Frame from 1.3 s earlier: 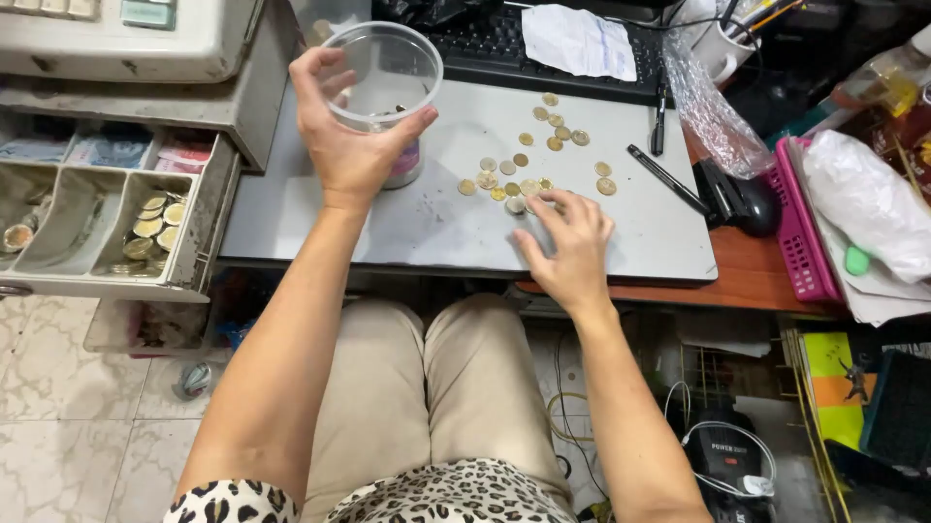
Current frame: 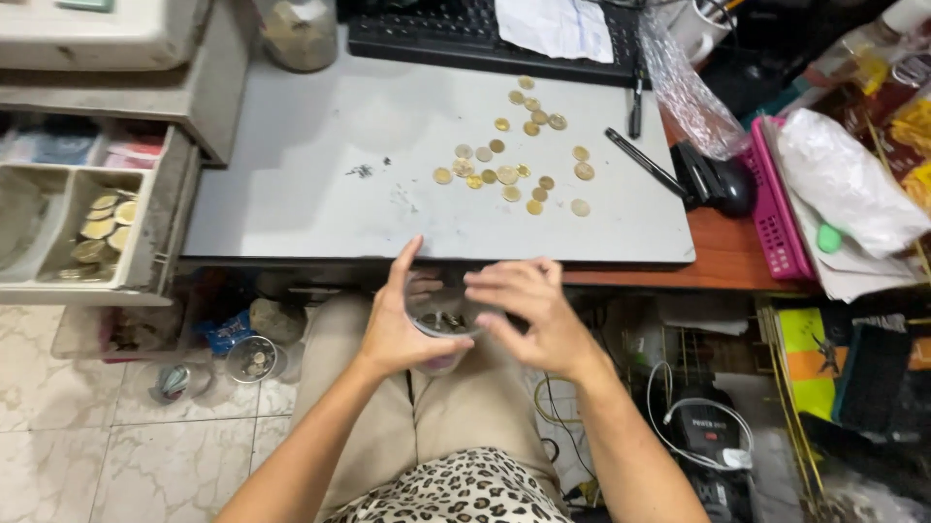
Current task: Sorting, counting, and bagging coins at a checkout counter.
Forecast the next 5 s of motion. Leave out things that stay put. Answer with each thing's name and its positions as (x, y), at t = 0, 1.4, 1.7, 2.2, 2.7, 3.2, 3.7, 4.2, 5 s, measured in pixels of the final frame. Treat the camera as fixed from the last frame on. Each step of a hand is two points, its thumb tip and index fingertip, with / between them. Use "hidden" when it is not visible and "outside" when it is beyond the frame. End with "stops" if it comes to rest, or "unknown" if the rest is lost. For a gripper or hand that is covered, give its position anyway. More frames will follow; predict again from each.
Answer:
clear plastic coin tub with purple label: (439, 312) (445, 305) (445, 306) (445, 305) (388, 292) (311, 111) stops
left hand: (468, 348)/(415, 237) (464, 344)/(430, 240) (461, 346)/(431, 242) (461, 345)/(431, 245) (409, 346)/(371, 246) (371, 132)/(223, 23) (477, 280)/(476, 226) (370, 291)/(406, 304) (228, 408)/(227, 425)
right hand: (477, 317)/(465, 297) (530, 224)/(526, 205) (529, 226)/(525, 206) (494, 236)/(488, 210) (526, 219)/(517, 197) (469, 220)/(484, 175) (496, 223)/(526, 166) (396, 272)/(381, 231) outside

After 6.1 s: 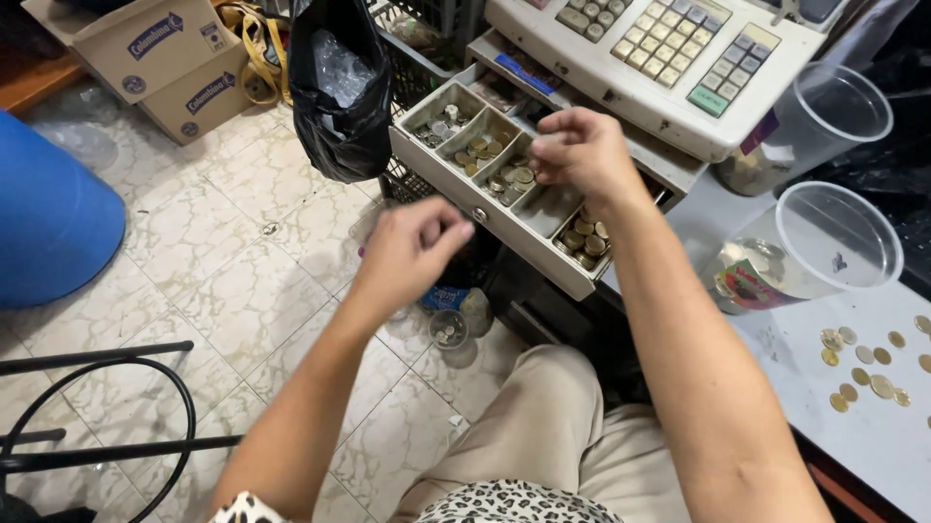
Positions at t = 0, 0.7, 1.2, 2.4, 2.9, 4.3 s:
clear plastic coin tub with purple label: (800, 250) (800, 250) (800, 250) (800, 250) (830, 266) (718, 443)
handful of silver and gold coins: hidden (491, 168) (523, 175) hidden (892, 440) (927, 432)
left hand: (469, 235)/(464, 235) (487, 188)/(486, 187) (517, 165)/(517, 166) (773, 292)/(773, 241) (877, 316)/(850, 227) (730, 498)/(744, 386)
right hand: (535, 147)/(543, 129) (498, 205)/(505, 179) (529, 160)/(527, 174) (882, 403)/(883, 449) outside (825, 468)/(887, 430)

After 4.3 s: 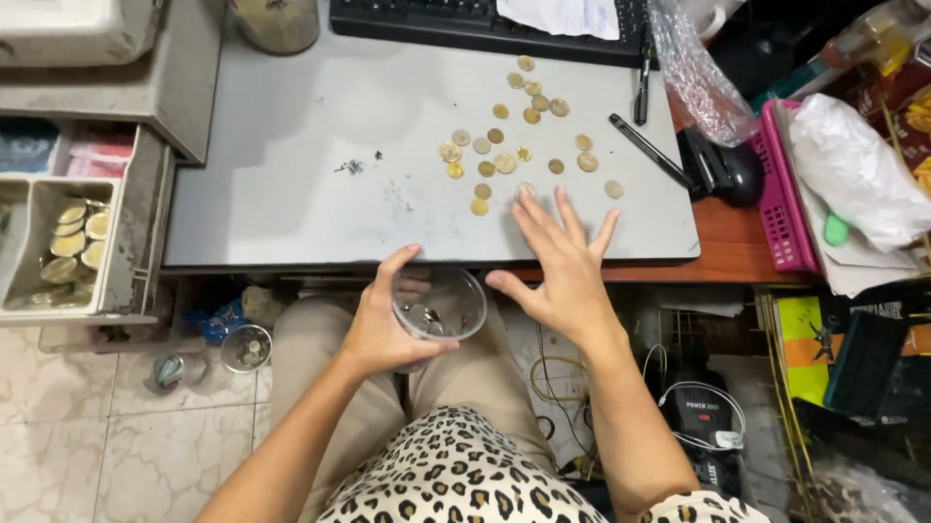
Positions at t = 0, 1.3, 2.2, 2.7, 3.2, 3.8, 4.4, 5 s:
clear plastic coin tub with purple label: (436, 305) (387, 368) (371, 257) (305, 130) stops
small white paper slip: hidden hidden hidden (516, 176) (548, 209) (530, 207) (514, 204) (529, 205)
black marker with red and white label: (652, 153) (652, 153) (652, 153) (655, 151) (658, 150) (673, 123) (655, 126) (582, 173)
left hand: (455, 350)/(413, 249) (428, 410)/(349, 356) (424, 310)/(307, 229) (357, 174)/(189, 52) (528, 257)/(528, 234) (545, 203)/(546, 177) (524, 226)/(503, 220) (527, 257)/(524, 218)
right hand: (483, 280)/(510, 210) (399, 358)/(384, 355) (325, 213)/(344, 224) (525, 164)/(529, 178) (645, 132)/(658, 138) (649, 146)/(652, 129) (635, 109)/(636, 120) (540, 184)/(549, 180)

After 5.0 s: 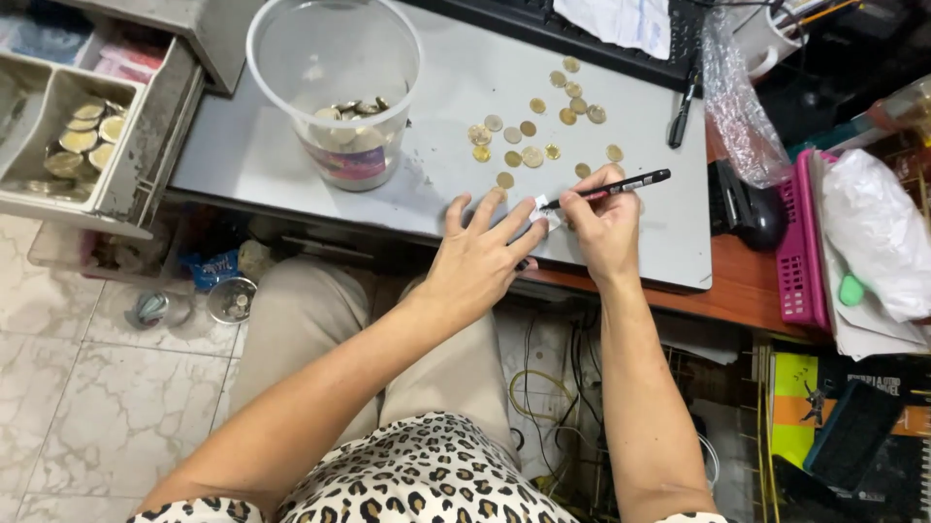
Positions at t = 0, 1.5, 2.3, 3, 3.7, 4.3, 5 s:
clear plastic coin tub with purple label: (340, 90) (340, 90) (340, 90) (340, 90) (340, 90) (348, 83) (309, 80)
small white paper slip: (547, 212) (543, 215) (544, 221) (543, 220) (526, 238) (519, 200) (289, 114)
black marker with red and white label: (608, 189) (629, 198) (559, 282) (705, 197) (660, 198) stops
left hand: (535, 264)/(540, 224) (540, 263)/(540, 226) (509, 264)/(537, 213) (527, 267)/(537, 224) (505, 268)/(510, 234) (396, 178)/(301, 69) (354, 153)/(249, 66)
right hand: (563, 193)/(572, 191) (584, 194)/(593, 197) (510, 261)/(522, 246) (682, 195)/(684, 210) (526, 247)/(535, 219) (519, 208)/(559, 199) outside

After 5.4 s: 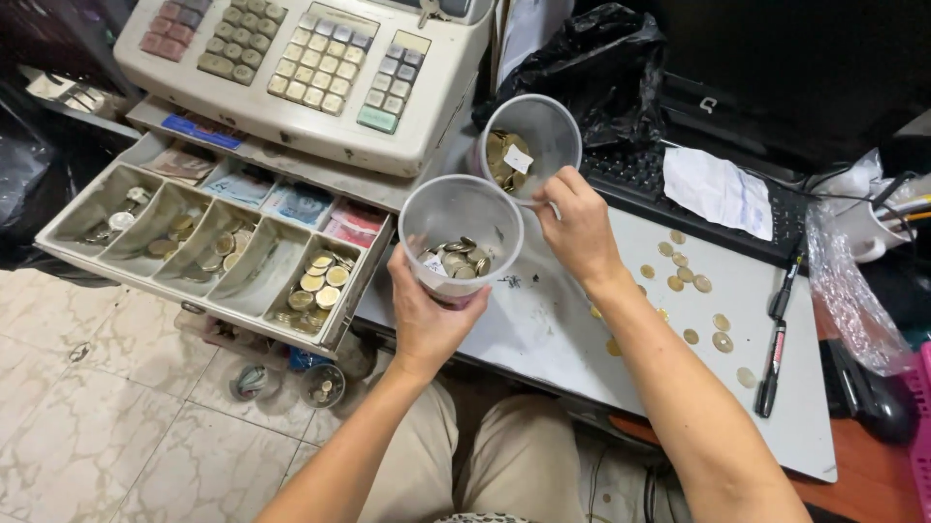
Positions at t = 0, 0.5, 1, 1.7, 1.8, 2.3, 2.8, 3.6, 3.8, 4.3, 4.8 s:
clear plastic coin tub with purple label: (458, 240) (448, 219) stops
small white paper slip: (433, 263) (440, 245) hidden hidden hidden hidden hidden hidden hidden hidden hidden
silver-rimmed gold coin: hidden hidden (732, 352) (656, 382) (591, 357) (559, 313) (557, 314) (539, 276) stops
left hand: (486, 291)/(411, 233) (484, 280)/(403, 231) (483, 282)/(403, 229) (566, 370)/(584, 349) (567, 366)/(590, 349) (551, 345)/(552, 327) (546, 348)/(555, 324) (534, 324)/(546, 308) (536, 325)/(563, 301) (526, 327)/(555, 311) (517, 322)/(552, 324)
right hand: (528, 197)/(540, 202) (513, 183)/(521, 146) (649, 313)/(640, 285) (646, 414)/(637, 391) (590, 395)/(579, 364) (716, 331)/(711, 282) (615, 404)/(594, 359) (627, 346)/(635, 313) (621, 389)/(627, 359) (692, 296)/(677, 257) (733, 415)/(694, 366)

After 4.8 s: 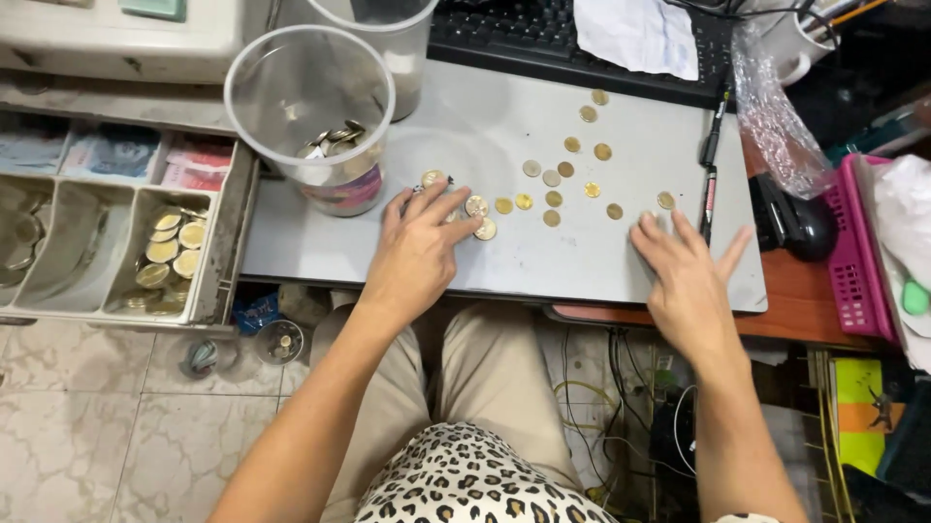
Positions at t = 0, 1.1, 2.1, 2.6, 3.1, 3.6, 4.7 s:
dull silver coin: (683, 237) (683, 237) (683, 237) (683, 237) (683, 237) hidden (539, 221)
left hand: (441, 233)/(481, 226) (440, 227)/(467, 223) (443, 222)/(463, 184) (456, 224)/(471, 193) (460, 224)/(468, 185) (514, 248)/(455, 170) (511, 286)/(496, 219)
right hand: (675, 273)/(633, 234) (574, 158)/(540, 117) (604, 241)/(601, 176) (581, 308)/(556, 256) (489, 245)/(468, 193) (641, 260)/(675, 224) (548, 257)/(560, 207)

